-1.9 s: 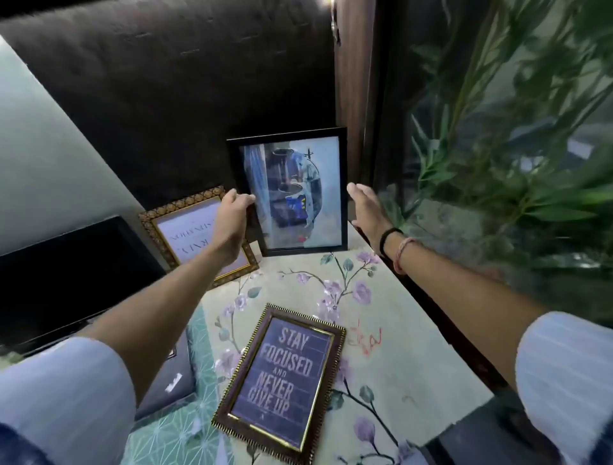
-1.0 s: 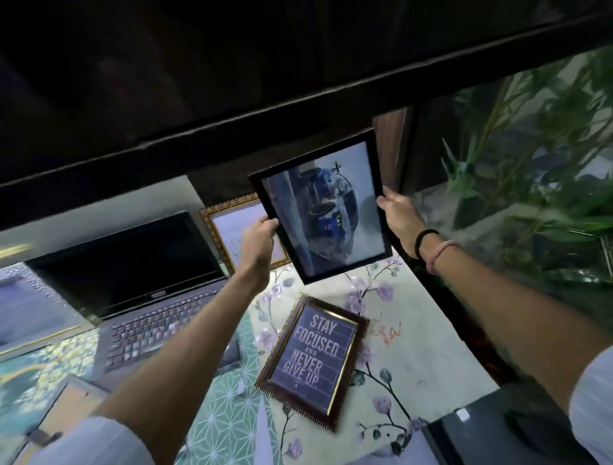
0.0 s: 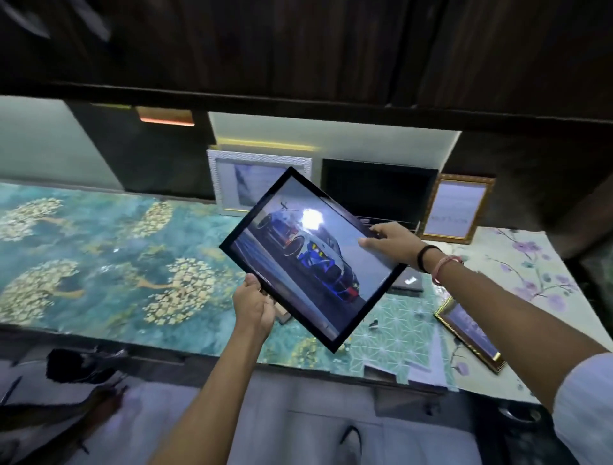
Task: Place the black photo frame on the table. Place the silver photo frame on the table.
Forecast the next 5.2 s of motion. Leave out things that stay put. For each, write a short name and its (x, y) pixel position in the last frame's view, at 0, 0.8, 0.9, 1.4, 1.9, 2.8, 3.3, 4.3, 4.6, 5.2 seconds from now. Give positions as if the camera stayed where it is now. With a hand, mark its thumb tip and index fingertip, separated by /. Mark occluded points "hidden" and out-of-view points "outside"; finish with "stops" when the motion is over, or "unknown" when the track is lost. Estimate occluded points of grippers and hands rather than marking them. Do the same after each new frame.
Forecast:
black frame with car photo: (311, 257) (247, 254) (252, 255) (253, 243) (246, 252) (241, 258) stops
silver textured photo frame: (257, 182) (257, 182) (257, 182) (257, 182) (257, 182) (257, 182) (269, 187) (285, 206) (343, 240) (506, 259)
left hand: (255, 278)/(264, 274) (190, 273)/(192, 267) (197, 270)/(197, 265) (192, 249)/(197, 249) (188, 258)/(193, 257) (184, 262)/(183, 265) (217, 202)/(208, 185) (218, 203)/(225, 204) (278, 236)/(285, 237) (429, 274)/(418, 275)
right hand: (359, 242)/(368, 250) (292, 234)/(295, 233) (294, 235)/(299, 235) (294, 223)/(295, 219) (292, 240)/(293, 239) (296, 214)/(300, 215) (296, 203)/(310, 188) (332, 207)/(331, 200) (410, 238)/(406, 235) (587, 215)/(577, 201)

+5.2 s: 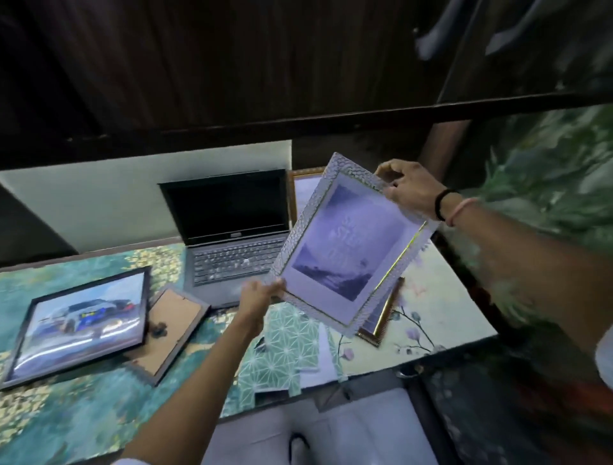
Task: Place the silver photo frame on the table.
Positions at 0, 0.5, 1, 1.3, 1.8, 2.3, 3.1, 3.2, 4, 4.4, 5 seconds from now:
silver textured photo frame: (351, 244) (390, 216) (401, 190) (390, 181) (389, 177) (391, 178) (386, 177) stops
left hand: (285, 281)/(280, 283) (346, 216)/(355, 215) (362, 190)/(367, 190) (355, 184)/(351, 186) (354, 173)/(352, 179) (358, 176)/(356, 183) (348, 183)/(352, 185) (348, 183)/(352, 185) (344, 219)/(351, 217) (354, 213)/(352, 209) (363, 196)/(359, 184)
right hand: (387, 192)/(378, 180) (426, 170)/(431, 151) (435, 211)/(433, 210) (422, 198)/(428, 201) (415, 193)/(419, 199) (417, 192)/(423, 198) (412, 191)/(415, 196) (412, 191)/(415, 196) (398, 224)/(399, 225) (407, 203)/(410, 199) (414, 181)/(417, 169)

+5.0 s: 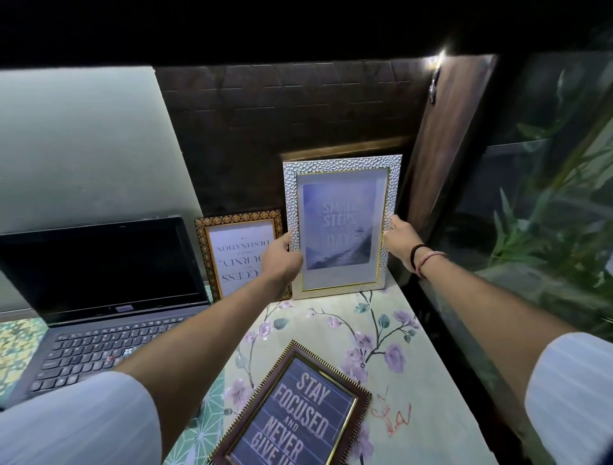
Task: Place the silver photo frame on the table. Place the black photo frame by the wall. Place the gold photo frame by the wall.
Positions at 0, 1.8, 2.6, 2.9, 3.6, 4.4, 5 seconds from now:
left hand: (301, 260)/(301, 240) outside outside outside outside outside (26, 412)/outside
right hand: (388, 235)/(394, 217) outside outside outside outside/(37, 277) outside (147, 405)/(138, 413)

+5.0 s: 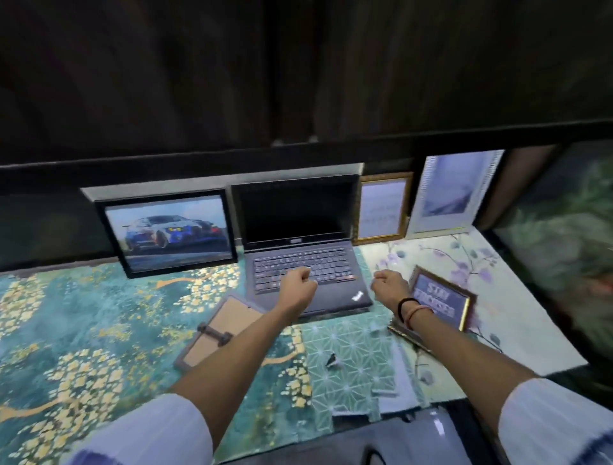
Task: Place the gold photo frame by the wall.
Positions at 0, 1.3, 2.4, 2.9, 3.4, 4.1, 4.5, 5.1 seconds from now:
gold 'Success' photo frame: (381, 208) (387, 209) (356, 239) (136, 282) (37, 278) (34, 257) (30, 255) (25, 257)
left hand: (309, 288)/(307, 281) (384, 187)/(381, 182) (316, 262)/(320, 261) (136, 332)/(133, 326) (82, 321)/(79, 316) (67, 295)/(46, 292) (55, 298)/(52, 280) (63, 296)/(58, 277)
right hand: (375, 287)/(372, 290) (411, 233)/(411, 218) (389, 218)/(386, 221) (134, 236)/(137, 230) (30, 240)/(11, 239) (37, 219)/(15, 219) (48, 212)/(30, 211) (65, 219)/(49, 213)

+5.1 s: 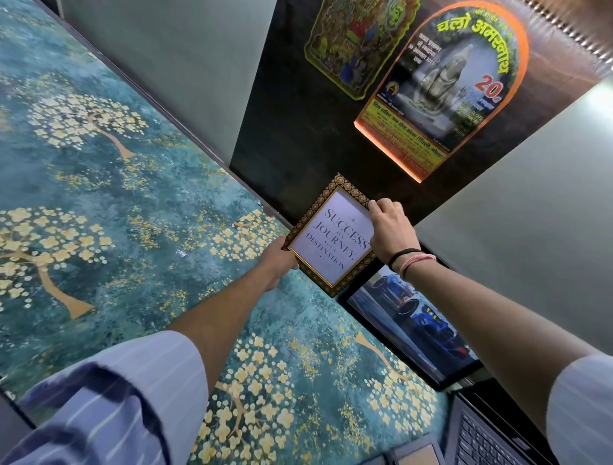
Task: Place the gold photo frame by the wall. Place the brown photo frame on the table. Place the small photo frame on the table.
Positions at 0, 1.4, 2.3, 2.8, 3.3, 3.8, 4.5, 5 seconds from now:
left hand: (292, 271)/(295, 244) outside outside outside outside outside outside outside
right hand: (385, 228)/(374, 208) outside outside outside outside outside outside outside

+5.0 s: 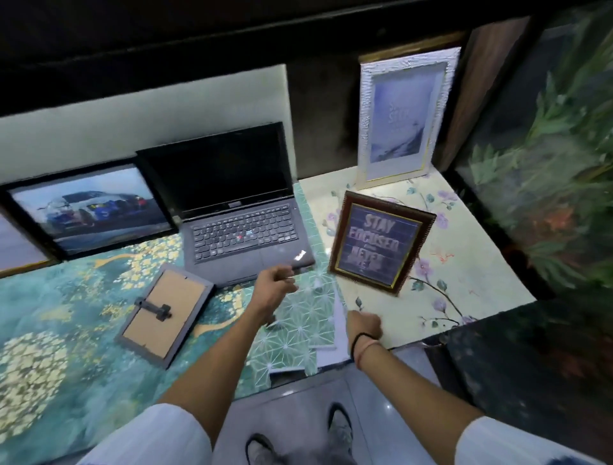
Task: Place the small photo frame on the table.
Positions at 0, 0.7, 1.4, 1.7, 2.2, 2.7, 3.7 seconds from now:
small 'Great Things' photo frame: (166, 314) (166, 312) (141, 322) (133, 317) (127, 313) (111, 313) (115, 304)
left hand: (295, 291)/(294, 276) (117, 357)/(125, 349) (79, 316)/(108, 316) (68, 310)/(98, 306) (82, 301)/(110, 313) (48, 351)/(80, 341) (69, 338)/(81, 328)
right hand: (347, 317)/(346, 322) (185, 316)/(185, 318) (139, 321)/(136, 327) (123, 314)/(124, 313) (72, 304)/(140, 262) (117, 280)/(127, 277) (123, 278)/(135, 279)

